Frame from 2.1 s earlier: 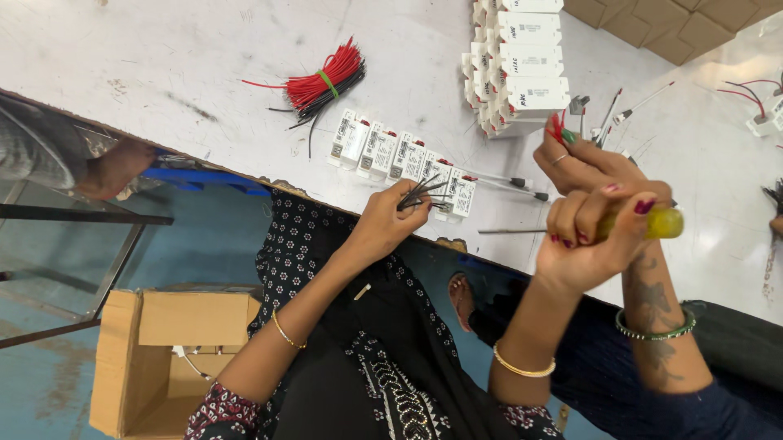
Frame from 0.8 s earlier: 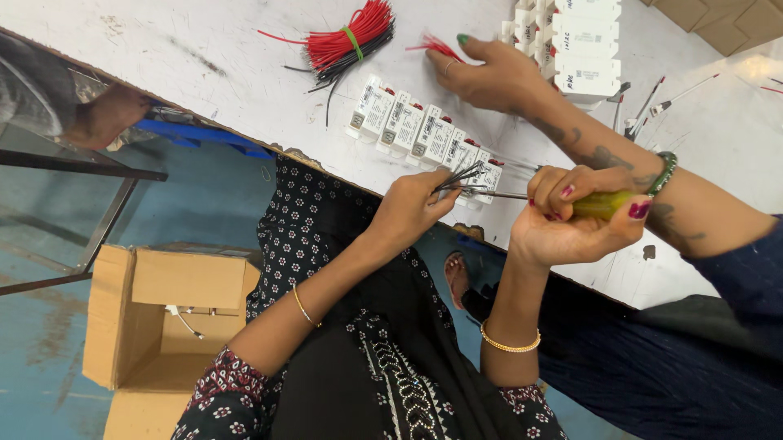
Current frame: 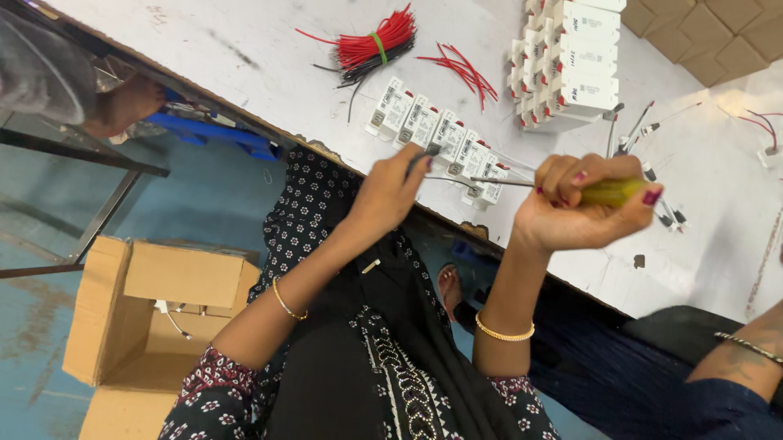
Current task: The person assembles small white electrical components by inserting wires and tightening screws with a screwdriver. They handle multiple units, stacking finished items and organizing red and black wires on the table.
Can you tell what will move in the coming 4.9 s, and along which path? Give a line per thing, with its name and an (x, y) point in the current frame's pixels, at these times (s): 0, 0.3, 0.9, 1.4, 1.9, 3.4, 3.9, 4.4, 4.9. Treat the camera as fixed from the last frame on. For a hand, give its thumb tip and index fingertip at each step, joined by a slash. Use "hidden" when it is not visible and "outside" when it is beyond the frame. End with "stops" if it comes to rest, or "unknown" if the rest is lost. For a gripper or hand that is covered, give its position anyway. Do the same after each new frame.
yellow-handled screwdriver: (563, 188) (533, 167) (541, 183) (536, 182) (537, 186) (497, 134) (514, 167) stops
small bunch of black wires: (422, 155) (426, 131) (443, 164) (442, 166) (442, 168) (393, 121) (416, 156) (419, 163) (418, 167)
left hand: (427, 161)/(425, 164) (421, 138)/(424, 143) (443, 180)/(440, 173) (443, 184)/(439, 177) (444, 185)/(442, 177) (394, 128)/(405, 139) (422, 165)/(418, 158) (421, 181)/(420, 171) (424, 180)/(422, 172)
right hand: (658, 197)/(586, 188) (612, 166)/(550, 164) (637, 186)/(564, 182) (624, 178)/(553, 182) (625, 186)/(555, 188) (568, 119)/(515, 133) (595, 160)/(529, 174) (602, 152)/(533, 169) (590, 155)/(524, 171)

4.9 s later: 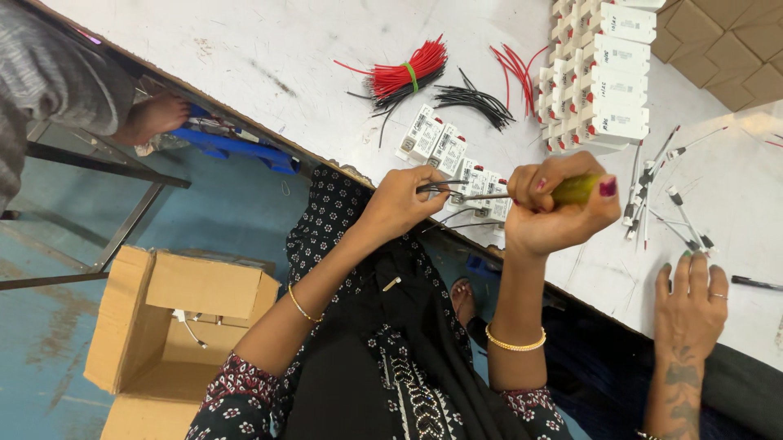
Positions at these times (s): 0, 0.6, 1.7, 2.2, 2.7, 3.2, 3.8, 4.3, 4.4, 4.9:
yellow-handled screwdriver: (536, 193) (536, 196) (514, 173) (509, 170) (506, 175) (495, 174) (506, 151) (467, 137) (472, 144) (471, 142)
small bunch of black wires: (439, 186) (448, 192) (414, 168) (410, 166) (414, 169) (415, 174) (368, 130) (380, 127) (383, 137) (386, 145)
left hand: (445, 199)/(443, 191) (451, 198)/(446, 191) (425, 180)/(419, 179) (416, 187)/(414, 183) (418, 190)/(414, 186) (424, 188)/(418, 183) (376, 134)/(381, 139) (392, 140)/(390, 136) (394, 153)/(391, 149) (395, 161)/(392, 156)
right hand: (620, 183)/(550, 195) (615, 189)/(548, 197) (599, 158)/(532, 176) (592, 149)/(525, 172) (585, 158)/(521, 177) (563, 154)/(512, 168) (583, 137)/(519, 148) (525, 109)/(477, 132) (537, 119)/(485, 142) (540, 114)/(488, 140)

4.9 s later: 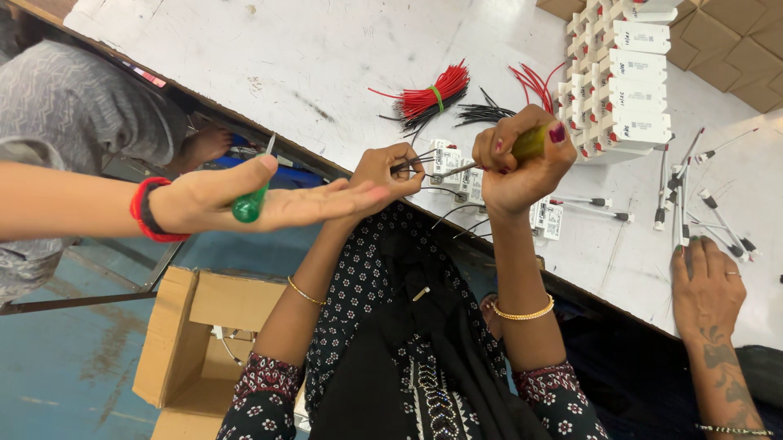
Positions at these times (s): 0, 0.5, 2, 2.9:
yellow-handled screwdriver: (495, 155) (488, 160) (456, 283) (456, 281)
left hand: (421, 177)/(418, 173) (424, 181)/(424, 174) (418, 261)/(425, 273) (440, 281)/(446, 286)
right hand: (562, 125)/(512, 153) (543, 136)/(498, 157) (474, 263)/(447, 283) (483, 255)/(452, 266)

